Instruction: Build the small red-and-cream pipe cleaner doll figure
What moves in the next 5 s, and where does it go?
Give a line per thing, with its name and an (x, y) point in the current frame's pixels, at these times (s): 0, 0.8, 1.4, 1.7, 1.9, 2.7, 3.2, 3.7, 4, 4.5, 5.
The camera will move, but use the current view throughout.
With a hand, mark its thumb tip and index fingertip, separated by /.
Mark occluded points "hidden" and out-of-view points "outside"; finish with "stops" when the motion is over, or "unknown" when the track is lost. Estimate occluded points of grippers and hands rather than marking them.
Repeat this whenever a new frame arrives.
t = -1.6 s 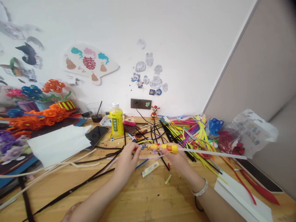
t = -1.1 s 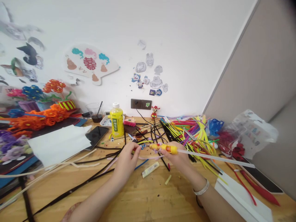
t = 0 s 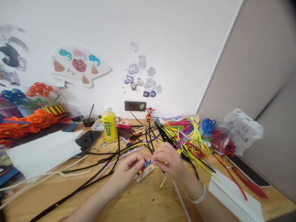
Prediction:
red-and-cream pipe cleaner doll: (142, 168) (142, 171) (142, 170) (142, 157) (143, 157) (145, 160) stops
yellow hot glue gun: (163, 158) hidden hidden hidden (172, 152) stops
small blue pipe cleaner piece: (148, 163) (148, 165) (149, 163) (153, 150) (147, 154) (145, 158) stops
left hand: (146, 160)/(145, 166) (148, 162)/(145, 171) (145, 160)/(147, 165) (146, 161)/(145, 148) (148, 163)/(145, 148) (145, 160)/(146, 151) (146, 158)/(147, 152) stops
right hand: (153, 162)/(152, 161) (153, 164)/(152, 166) (156, 161)/(154, 164) (159, 149)/(158, 153) (151, 154)/(152, 158) (149, 157)/(151, 160) (149, 157)/(150, 159) (148, 157)/(150, 157) stops

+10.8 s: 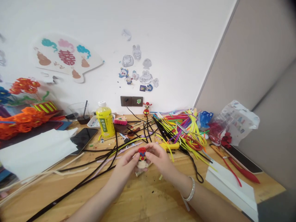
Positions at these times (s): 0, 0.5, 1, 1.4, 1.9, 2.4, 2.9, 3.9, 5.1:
left hand: (144, 153)/(146, 148) (146, 156)/(147, 148) (146, 157)/(147, 150) (146, 157)/(147, 149) (143, 154)/(148, 148) (144, 155)/(147, 148) (144, 155)/(146, 148) (146, 157)/(141, 147) (142, 159)/(142, 146)

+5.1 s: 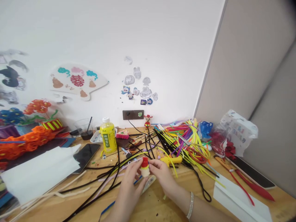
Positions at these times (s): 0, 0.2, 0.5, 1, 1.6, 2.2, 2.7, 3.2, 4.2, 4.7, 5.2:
left hand: (145, 175)/(144, 160) (145, 173)/(143, 163) (142, 170)/(142, 165) (140, 173)/(142, 168) (140, 172)/(142, 167) (146, 172)/(144, 159) (145, 171)/(142, 159) (147, 171)/(144, 161) (148, 172)/(149, 165) (148, 172)/(149, 167) (147, 173)/(148, 168)
right hand: (147, 165)/(144, 164) (147, 164)/(145, 165) (145, 168)/(144, 164) (144, 171)/(143, 164) (144, 172)/(146, 166) (147, 175)/(145, 166) (146, 174)/(145, 157) (145, 177)/(144, 158) (144, 182)/(142, 161) (143, 182)/(142, 163) (143, 183)/(141, 164)

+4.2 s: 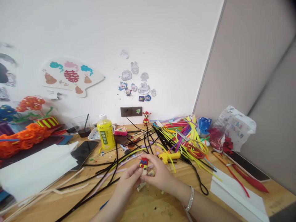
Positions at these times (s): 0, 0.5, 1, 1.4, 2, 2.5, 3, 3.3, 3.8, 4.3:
right hand: (142, 178)/(140, 158) (142, 178)/(140, 159) (141, 179)/(139, 160) (142, 180)/(139, 158) (142, 180)/(139, 158) (141, 180)/(138, 161) (142, 177)/(140, 155) (144, 177)/(141, 154) (146, 170)/(141, 154) (146, 168)/(140, 154)

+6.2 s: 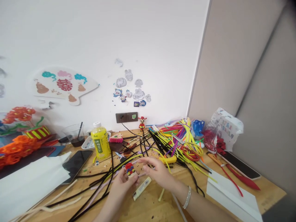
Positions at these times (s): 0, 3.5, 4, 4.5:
red-and-cream pipe cleaner doll: (130, 171) hidden (114, 174) (124, 175)
right hand: (143, 167)/(138, 161) (96, 153)/(97, 152) (136, 154)/(139, 156) (141, 158)/(137, 160)

